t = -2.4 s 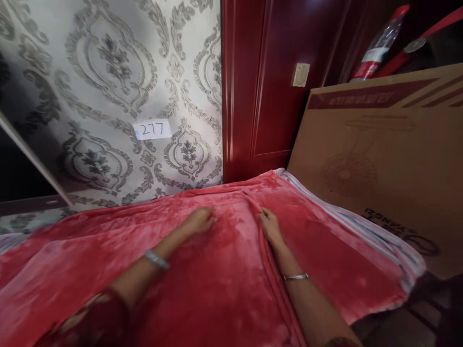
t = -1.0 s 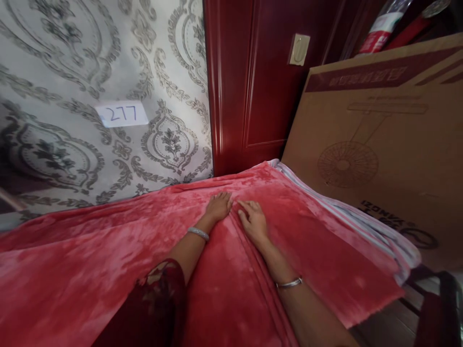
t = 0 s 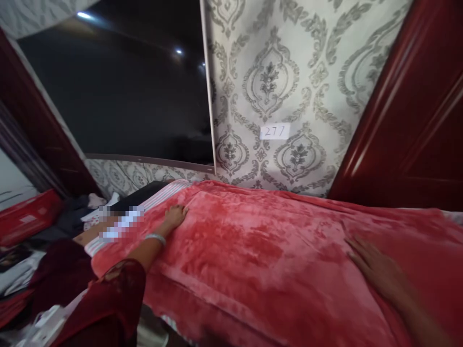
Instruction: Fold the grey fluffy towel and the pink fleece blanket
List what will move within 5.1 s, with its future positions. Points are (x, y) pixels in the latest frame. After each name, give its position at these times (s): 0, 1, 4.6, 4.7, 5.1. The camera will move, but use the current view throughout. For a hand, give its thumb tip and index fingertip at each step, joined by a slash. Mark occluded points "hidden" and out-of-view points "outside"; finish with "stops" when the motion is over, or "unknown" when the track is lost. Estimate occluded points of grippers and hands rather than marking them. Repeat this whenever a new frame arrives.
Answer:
left hand: (188, 208)/(186, 209) (201, 194)/(197, 200) unknown
right hand: (349, 253)/(344, 240) (350, 252)/(347, 240) (247, 306)/(239, 275) (244, 308)/(237, 276) (244, 308)/(236, 277)

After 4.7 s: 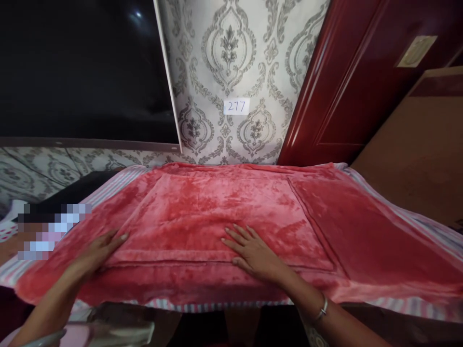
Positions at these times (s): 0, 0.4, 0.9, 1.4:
left hand: (122, 228)/(122, 226) (197, 192)/(202, 190) (222, 180)/(220, 181) (222, 176)/(220, 180)

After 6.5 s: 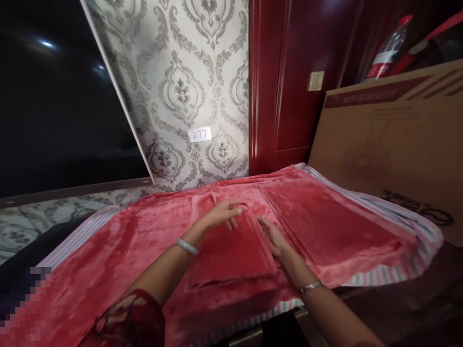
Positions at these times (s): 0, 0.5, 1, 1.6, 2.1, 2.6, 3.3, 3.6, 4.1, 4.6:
pink fleece blanket: (271, 231) (272, 232) (275, 233) (279, 232) (280, 227) (282, 227) (283, 227) (279, 227) (279, 227) (286, 235)
right hand: (257, 215)/(242, 216) (237, 214)/(240, 197) (241, 199)/(242, 203) (253, 200)/(252, 191) (258, 212)/(260, 197) (268, 225)/(269, 207) (237, 206)/(231, 201) (214, 196)/(212, 195) (212, 199)/(212, 201) (233, 195)/(237, 195)

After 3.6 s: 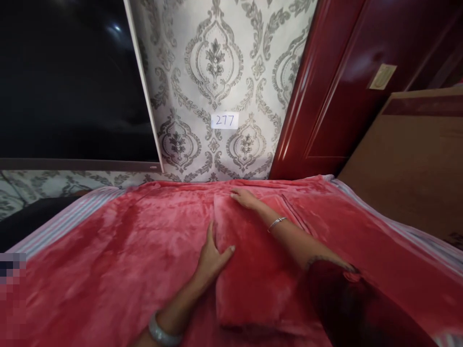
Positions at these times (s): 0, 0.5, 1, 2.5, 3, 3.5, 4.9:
pink fleece blanket: (300, 246) (292, 240) (301, 250) (307, 257) (312, 257) (322, 257) (326, 261)
left hand: (231, 245)/(212, 220) (231, 257)/(215, 224) (232, 253)/(216, 223) unknown
right hand: (231, 197)/(227, 195) (225, 198)/(226, 202) (252, 199)/(256, 200) (294, 244)/(296, 223) (296, 242)/(296, 222) unknown

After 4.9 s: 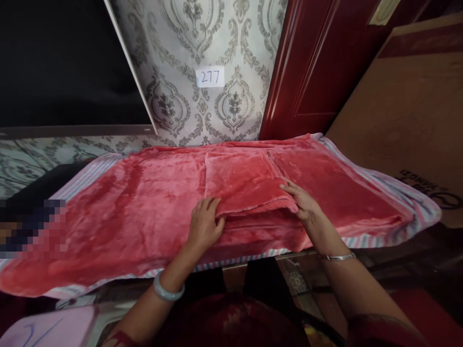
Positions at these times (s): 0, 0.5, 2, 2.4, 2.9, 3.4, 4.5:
left hand: (221, 218)/(223, 199) (202, 227)/(214, 210) (208, 169)/(208, 171) (223, 162)/(223, 156) (230, 164)/(224, 157) (261, 163)/(257, 155) (261, 163)/(258, 153)
right hand: (278, 186)/(276, 178) (278, 202)/(278, 186) (272, 190)/(274, 180) (273, 189)/(275, 180) (275, 189)/(275, 180) (273, 189)/(274, 180) (272, 197)/(269, 181)

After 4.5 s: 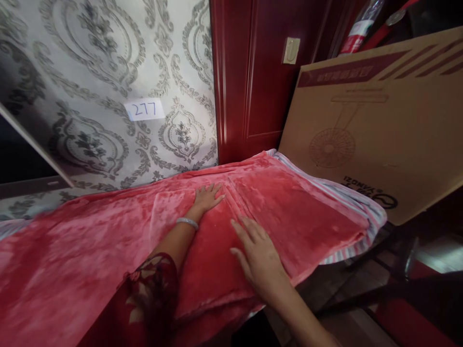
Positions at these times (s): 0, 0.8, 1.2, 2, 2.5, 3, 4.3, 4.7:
pink fleece blanket: (242, 231) (242, 231) (242, 231) (239, 231) (240, 231) (235, 241) (206, 241) (204, 246)
left hand: (224, 197)/(220, 185) (185, 198)/(178, 190) (165, 230)/(164, 233) (169, 246)/(174, 236) (170, 242)/(172, 234) (168, 245)/(172, 236) stops
right hand: (238, 249)/(232, 226) (228, 262)/(226, 236) (234, 265)/(226, 242) (331, 215)/(336, 209) (337, 215)/(338, 220) (301, 187)/(306, 187) (172, 318)/(145, 295) (155, 341)/(131, 301)

